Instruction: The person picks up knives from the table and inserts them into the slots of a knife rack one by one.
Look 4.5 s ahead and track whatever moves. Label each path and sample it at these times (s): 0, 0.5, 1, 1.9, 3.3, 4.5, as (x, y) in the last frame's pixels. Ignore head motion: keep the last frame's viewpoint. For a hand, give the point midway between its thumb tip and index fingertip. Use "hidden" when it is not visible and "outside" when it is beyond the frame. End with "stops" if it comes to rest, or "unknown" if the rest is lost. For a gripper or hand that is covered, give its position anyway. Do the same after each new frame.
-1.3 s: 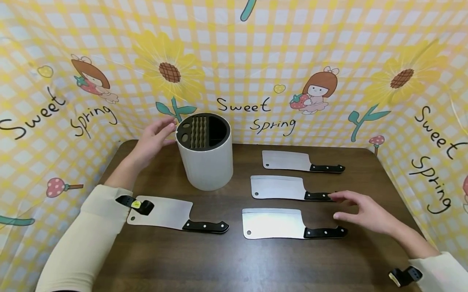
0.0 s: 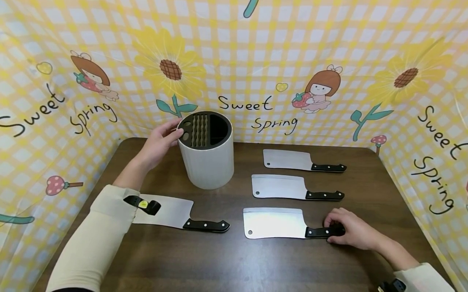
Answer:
steel cleaver with black handle: (293, 224) (299, 221) (308, 213) (320, 203) (308, 150) (280, 144)
left hand: (176, 124) (177, 124) (177, 124) (177, 124) (232, 99) (277, 121)
right hand: (317, 233) (325, 223) (342, 203) (351, 179) (323, 115) (283, 103)

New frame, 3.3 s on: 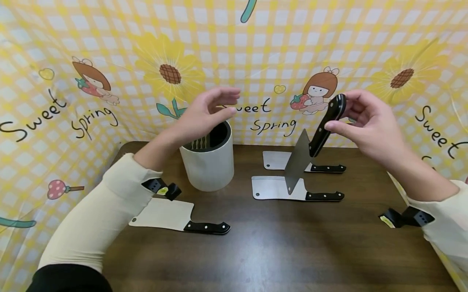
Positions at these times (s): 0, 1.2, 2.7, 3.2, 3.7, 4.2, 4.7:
steel cleaver with black handle: (306, 150) (278, 145) (265, 132) (254, 115) (244, 95) (225, 86) (201, 85)
left hand: (230, 102) (275, 122) (261, 103) (246, 84) (234, 57) (216, 45) (188, 45)
right hand: (320, 116) (280, 104) (300, 143) (309, 177) (317, 196) stops

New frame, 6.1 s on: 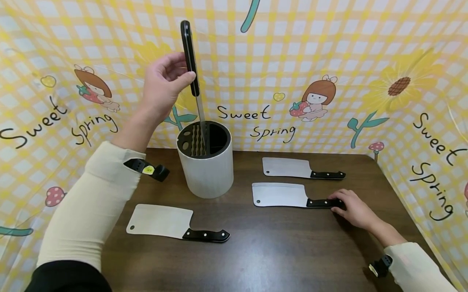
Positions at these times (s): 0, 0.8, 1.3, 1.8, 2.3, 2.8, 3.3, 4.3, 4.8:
steel cleaver with black handle: (197, 97) (203, 113) (204, 120) stops
steel cleaver with black handle: (297, 195) (303, 196) (310, 192) (321, 187) (333, 185) (336, 176) (333, 170) (303, 161) (290, 158)
left hand: (187, 67) (194, 94) (196, 103) (196, 112) (196, 117) (195, 116) (185, 103) (227, 115) (250, 123)
right hand: (320, 203) (328, 205) (338, 192) (350, 177) (362, 169) (360, 153) (353, 142) (313, 131) (298, 126)

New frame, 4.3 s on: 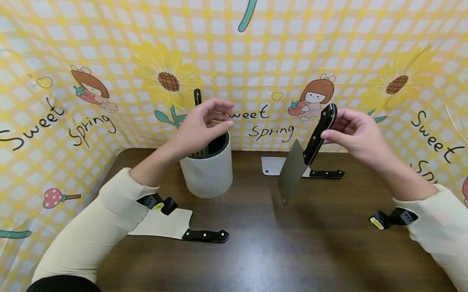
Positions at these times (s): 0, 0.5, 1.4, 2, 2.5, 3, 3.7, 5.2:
steel cleaver with black handle: (301, 161) (288, 158) (273, 158) (271, 160) (265, 161) (252, 159) (227, 144) (175, 89)
left hand: (225, 115) (248, 123) (272, 136) (273, 137) (263, 133) (249, 130) (216, 109) (157, 47)
right hand: (312, 130) (296, 125) (275, 124) (275, 121) (290, 122) (306, 139) (316, 163) (322, 181)

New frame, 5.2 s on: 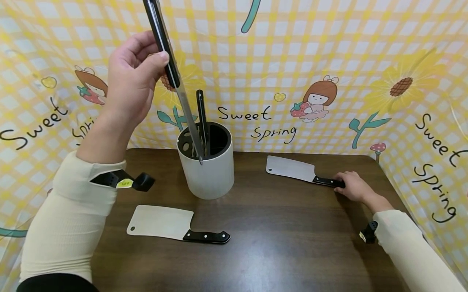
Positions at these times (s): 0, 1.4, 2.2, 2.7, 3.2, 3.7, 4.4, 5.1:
steel cleaver with black handle: (178, 89) (186, 96) (193, 112) (195, 119) (196, 124) (197, 129) stops
steel cleaver with black handle: (306, 173) (310, 173) (322, 165) (330, 166) (334, 165) (339, 166) (343, 168) (334, 167)
left hand: (160, 48) (171, 64) (184, 87) (186, 98) (188, 109) (190, 120) (192, 128) (186, 119)
right hand: (324, 184) (330, 185) (343, 165) (351, 153) (351, 148) (355, 142) (356, 139) (347, 135)

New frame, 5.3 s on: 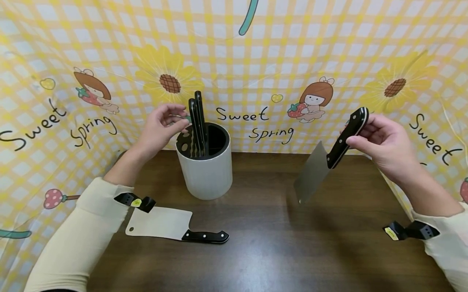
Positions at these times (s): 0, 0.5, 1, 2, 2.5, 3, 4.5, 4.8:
steel cleaver with black handle: (323, 161) (310, 162) (295, 161) (273, 163) (269, 169) (265, 171) (210, 151) (195, 145)
left hand: (181, 116) (189, 112) (220, 118) (263, 138) (265, 147) (262, 147) (199, 118) (180, 109)
right hand: (337, 134) (319, 133) (299, 130) (274, 129) (268, 136) (267, 134) (223, 213) (215, 229)

